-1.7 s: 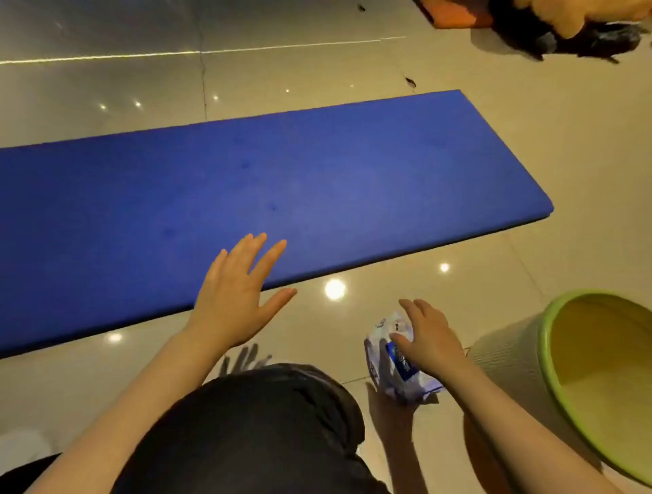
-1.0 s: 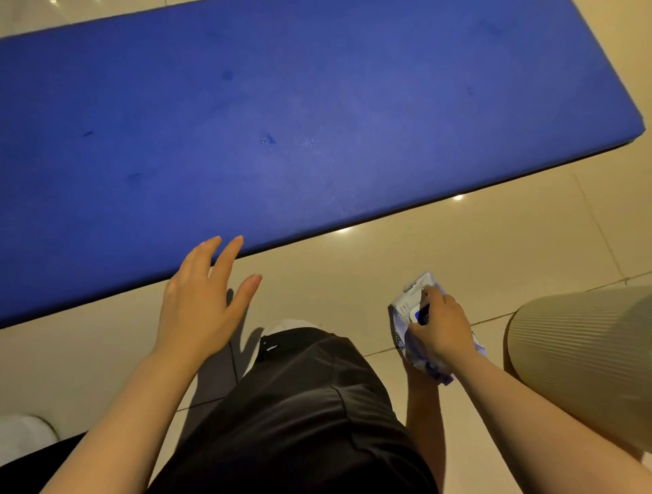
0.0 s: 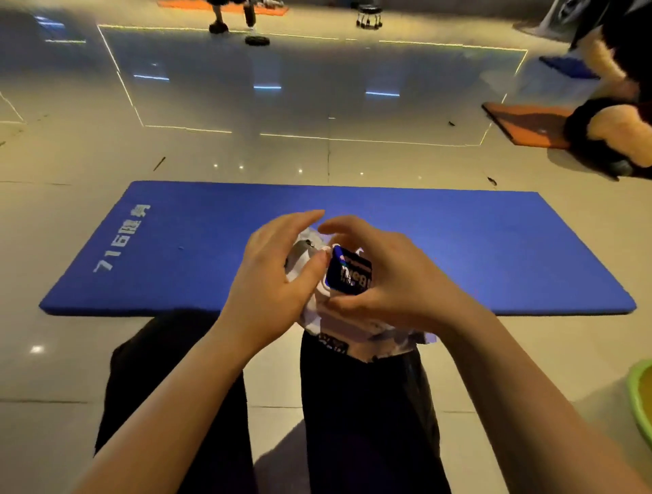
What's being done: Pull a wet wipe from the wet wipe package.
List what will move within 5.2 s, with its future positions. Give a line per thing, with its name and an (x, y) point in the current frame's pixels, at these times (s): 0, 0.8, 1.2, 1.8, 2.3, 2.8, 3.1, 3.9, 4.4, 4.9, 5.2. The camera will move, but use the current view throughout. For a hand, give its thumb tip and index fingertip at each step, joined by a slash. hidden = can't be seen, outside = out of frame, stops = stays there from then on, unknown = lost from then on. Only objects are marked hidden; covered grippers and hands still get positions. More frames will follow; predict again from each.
purple and white wet wipe package: (351, 300) (300, 349) (309, 321) (293, 341) (303, 338) (320, 360) (327, 360) (331, 362) (328, 362) (307, 358) (303, 357)
left hand: (327, 249)/(329, 212) (272, 339)/(260, 305) (314, 351)/(288, 300) (288, 317)/(291, 279) (314, 380)/(282, 293) (309, 364)/(293, 293) (308, 364)/(284, 286) (334, 353)/(323, 328) (339, 349)/(326, 338) (278, 324)/(271, 327) (278, 323)/(271, 325)
right hand: (319, 293)/(314, 235) (317, 362)/(297, 295) (309, 336)/(331, 317) (313, 352)/(297, 290) (304, 355)/(328, 326) (363, 296)/(359, 269) (369, 303)/(365, 298) (359, 370)/(361, 323) (358, 370)/(356, 323) (324, 349)/(325, 346) (336, 380)/(332, 350)

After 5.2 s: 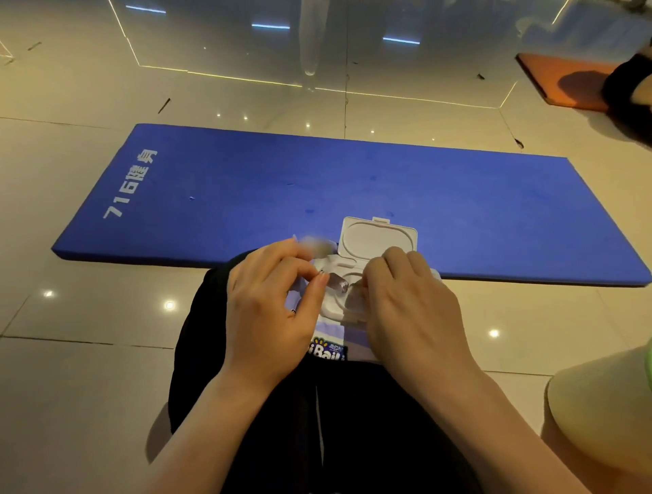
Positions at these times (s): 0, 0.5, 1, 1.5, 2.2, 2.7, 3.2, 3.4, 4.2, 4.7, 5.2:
purple and white wet wipe package: (352, 306) (355, 306) (362, 308) (370, 313) (387, 313) (386, 316) (388, 317) (389, 317) (381, 314) (401, 280) (537, 347)
white wet wipe: hidden (363, 296) (373, 288) (404, 248) (515, 281) (435, 263) (438, 262) (439, 263) (421, 269) (439, 281) (567, 354)
left hand: (323, 270)/(312, 272) (324, 274)/(316, 278) (323, 273)/(314, 276) (328, 280)/(322, 274) (333, 274)/(334, 272) (332, 278)/(350, 253) (381, 319)/(394, 306) (380, 331)/(392, 311) (370, 352)/(369, 296) (394, 312)/(391, 300) (553, 325)/(552, 302)
right hand: (374, 331)/(376, 301) (368, 315)/(377, 303) (379, 276)/(387, 268) (423, 196)/(419, 208) (538, 250)/(511, 229) (410, 318)/(410, 282) (405, 314)/(413, 271) (409, 315)/(413, 276) (400, 331)/(406, 304) (423, 331)/(430, 316) (554, 363)/(558, 364)

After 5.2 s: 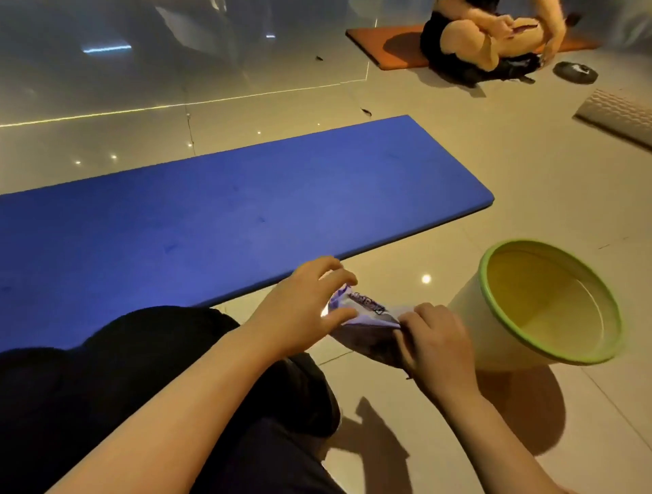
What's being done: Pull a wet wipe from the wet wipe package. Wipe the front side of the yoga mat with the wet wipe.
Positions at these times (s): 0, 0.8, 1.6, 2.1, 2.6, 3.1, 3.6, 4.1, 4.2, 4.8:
purple and white wet wipe package: (369, 324) (413, 361) hidden hidden hidden hidden hidden hidden hidden hidden
white wet wipe: (404, 314) (396, 312) outside outside outside outside outside outside outside outside
left hand: (362, 303)/(363, 277) (348, 302)/(354, 268) outside outside outside outside outside outside outside outside
right hand: (396, 329)/(402, 327) (397, 296)/(395, 280) outside outside outside outside outside outside outside outside

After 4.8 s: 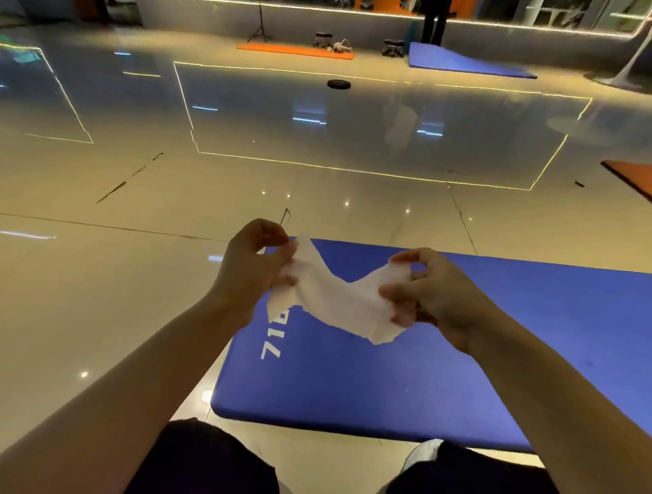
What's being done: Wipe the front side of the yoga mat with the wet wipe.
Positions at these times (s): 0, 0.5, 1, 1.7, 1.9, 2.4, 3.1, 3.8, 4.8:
white wet wipe: (341, 300) (315, 330) (280, 361) (274, 374) (273, 370) (256, 366) (320, 347) (300, 375) (302, 376)
left hand: (293, 243)/(289, 238) (282, 321)/(283, 278) (248, 354)/(245, 337) (262, 406)/(260, 374) (253, 390)/(254, 374) (231, 381)/(234, 373) (283, 349)/(290, 347) (287, 380)/(293, 365) (281, 404)/(296, 377)
right hand: (378, 292)/(385, 264) (338, 297)/(329, 275) (314, 348)/(311, 331) (298, 385)/(301, 388) (291, 377)/(298, 372) (257, 368)/(257, 353) (301, 354)/(297, 349) (314, 372)/(309, 361) (317, 363)/(310, 359)

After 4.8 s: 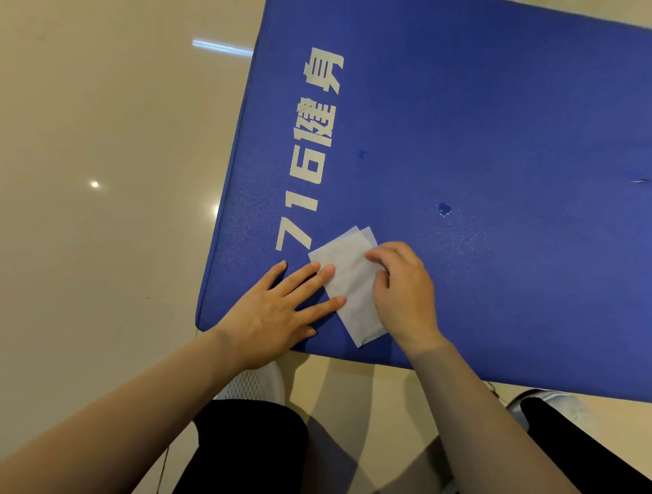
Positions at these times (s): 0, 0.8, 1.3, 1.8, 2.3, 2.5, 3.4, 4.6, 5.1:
white wet wipe: (354, 283) (362, 283) (336, 274) (328, 265) (349, 274) (302, 285) (290, 309) (288, 286) (309, 271)
left hand: (317, 326)/(345, 287) (346, 347)/(359, 327) (309, 267)/(312, 267) (243, 283)/(245, 268) (226, 292)/(217, 256) (198, 276)/(199, 261) (268, 317)/(254, 273) (237, 288)/(232, 272) (197, 298)/(198, 289)
right hand: (381, 262)/(368, 250) (394, 294)/(406, 279) (356, 293)/(357, 283) (313, 287)/(322, 251) (325, 292)/(334, 264) (273, 312)/(286, 276) (285, 281)/(285, 299) (295, 299)/(295, 272) (313, 302)/(310, 284)

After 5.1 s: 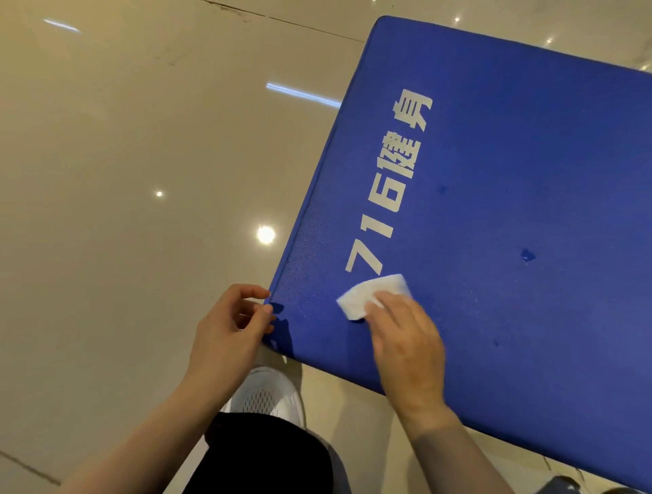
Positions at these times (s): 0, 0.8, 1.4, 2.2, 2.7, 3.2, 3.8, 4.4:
white wet wipe: (374, 297) (404, 260) (416, 230) (435, 342) (365, 300) (379, 269) (361, 293) (365, 289)
left hand: (266, 304)/(271, 295) (251, 308)/(273, 296) (247, 308)/(267, 298) (280, 312)/(290, 286) (334, 285)/(304, 233) (377, 258)/(383, 246) (344, 264)/(352, 269) (356, 257)/(357, 268)
right hand: (373, 331)/(373, 312) (404, 281)/(395, 273) (417, 237)/(408, 235) (437, 367)/(431, 355) (369, 330)/(356, 314) (389, 259)/(378, 253) (390, 264)/(379, 267) (359, 274)/(354, 273)

